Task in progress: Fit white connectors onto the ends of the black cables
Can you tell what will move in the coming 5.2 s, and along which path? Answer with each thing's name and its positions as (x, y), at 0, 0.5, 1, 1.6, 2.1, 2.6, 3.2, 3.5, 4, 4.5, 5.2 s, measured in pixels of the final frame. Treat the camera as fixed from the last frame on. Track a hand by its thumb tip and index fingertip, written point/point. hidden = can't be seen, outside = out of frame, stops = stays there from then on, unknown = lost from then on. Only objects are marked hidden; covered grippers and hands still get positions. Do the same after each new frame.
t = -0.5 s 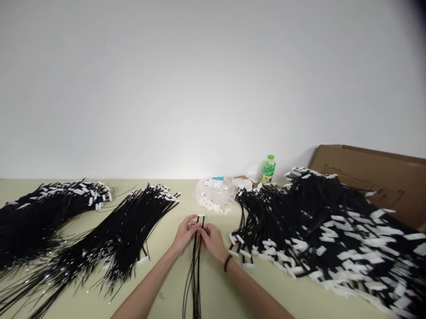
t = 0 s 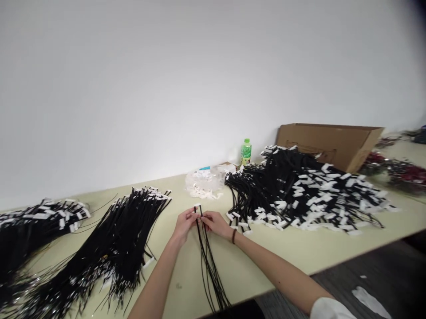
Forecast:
black cable bundle: (207, 255) (215, 254) (215, 256) (213, 258) (215, 258) (215, 257) (217, 255) (214, 258) (217, 259) (214, 255) (213, 255)
small white connector: hidden hidden hidden hidden hidden (219, 198) (205, 208) (201, 217) (203, 216) (198, 212) (198, 212)
left hand: (200, 213)/(199, 208) (194, 210)/(196, 214) (196, 212)/(199, 216) (197, 214)/(200, 220) (198, 215)/(201, 216) (203, 218)/(202, 218) (201, 216)/(201, 214) (200, 220)/(202, 214) (202, 219)/(204, 221) (199, 214)/(200, 219) (200, 216)/(199, 221)
right hand: (202, 218)/(203, 225) (201, 220)/(202, 229) (203, 217)/(200, 224) (201, 219)/(199, 227) (226, 203)/(218, 201) (223, 202)/(220, 203) (208, 210)/(204, 208) (203, 211)/(204, 214) (204, 210)/(206, 213) (203, 216)/(200, 213) (202, 223)/(198, 222)

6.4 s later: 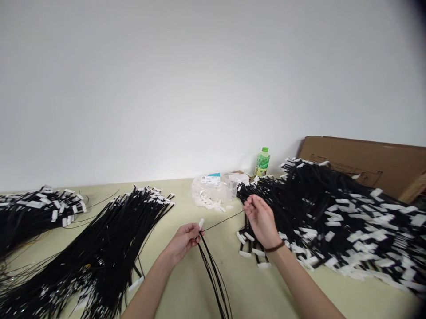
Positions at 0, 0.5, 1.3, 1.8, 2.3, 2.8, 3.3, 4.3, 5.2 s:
black cable bundle: (211, 269) (213, 270) (213, 272) (210, 264) (210, 263) (214, 276) (215, 281) (205, 294) (204, 266)
small white connector: (201, 222) (202, 222) (202, 223) (201, 222) (202, 224) (206, 229) (206, 227) (206, 230) (202, 209)
left hand: (203, 227)/(202, 233) (203, 227)/(203, 232) (204, 226)/(203, 232) (204, 226)/(202, 232) (205, 228)/(202, 235) (208, 231)/(204, 238) (208, 230)/(205, 238) (207, 233)/(206, 239) (207, 216)/(202, 220)
right hand: (254, 197)/(252, 198) (221, 223)/(218, 226) (217, 229)/(216, 234) (214, 234)/(213, 239) (215, 229)/(215, 235) (212, 235)/(208, 238) (214, 233)/(206, 225) (216, 238)/(209, 234) (210, 215)/(203, 212)

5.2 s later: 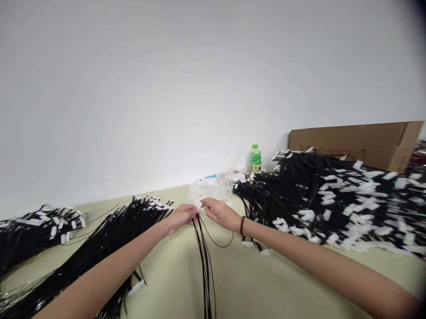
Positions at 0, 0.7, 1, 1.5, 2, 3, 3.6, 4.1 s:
black cable bundle: (204, 261) (207, 239) (208, 241) (208, 240) (207, 240) (207, 242) (206, 246) (205, 246)
right hand: (207, 209)/(200, 207) (210, 210)/(206, 212) (211, 210)/(208, 212) (212, 211)/(208, 211) (213, 211)/(208, 211) (213, 212)/(209, 212) (212, 217)/(210, 219) (212, 216)/(211, 219)

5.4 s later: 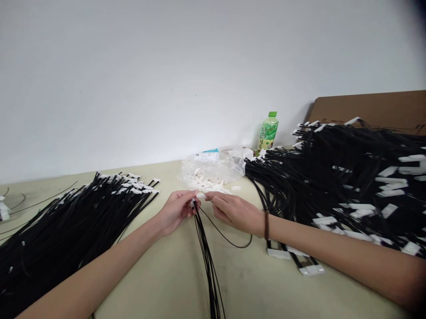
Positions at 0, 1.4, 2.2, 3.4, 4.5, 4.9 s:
black cable bundle: (207, 256) (206, 254) (203, 251) outside outside outside
small white connector: (200, 195) (200, 195) (199, 199) (188, 224) (203, 232) (202, 232)
left hand: (201, 190)/(199, 203) (201, 190)/(198, 202) (202, 195)/(199, 208) (187, 230)/(192, 244) (200, 237)/(204, 258) (199, 238)/(204, 259)
right hand: (215, 207)/(213, 211) (215, 206)/(214, 211) (213, 208)/(208, 209) (222, 217)/(218, 224) (227, 238)/(224, 244) (226, 239)/(222, 244)

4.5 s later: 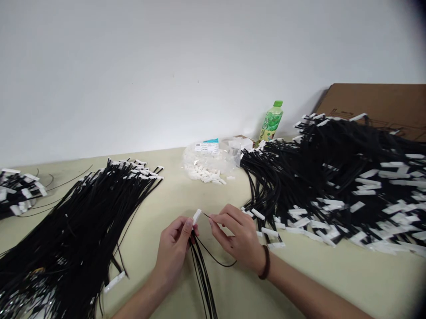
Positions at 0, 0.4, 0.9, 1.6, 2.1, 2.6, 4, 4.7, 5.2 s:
black cable bundle: (202, 270) (201, 270) (201, 277) (201, 281) (199, 282) (199, 282) (204, 309) (211, 311) (217, 309)
left hand: (194, 219)/(197, 233) (194, 220)/(197, 233) (194, 221)/(197, 234) (195, 221)/(198, 234) (192, 226)/(196, 238) (193, 228)/(195, 240) (197, 225)/(196, 233) (203, 225)/(200, 234) (201, 225)/(198, 233)

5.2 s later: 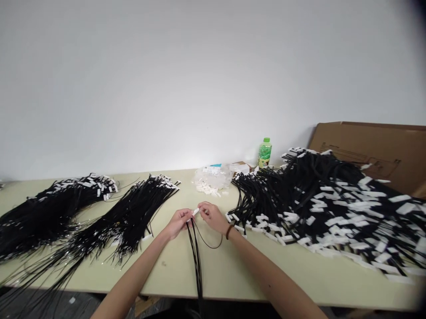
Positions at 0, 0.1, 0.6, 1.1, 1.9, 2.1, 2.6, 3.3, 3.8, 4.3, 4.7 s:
black cable bundle: (196, 257) (196, 255) (197, 251) (194, 251) (193, 238) (192, 236) (194, 232) (193, 232) (194, 234) (193, 235) (192, 239)

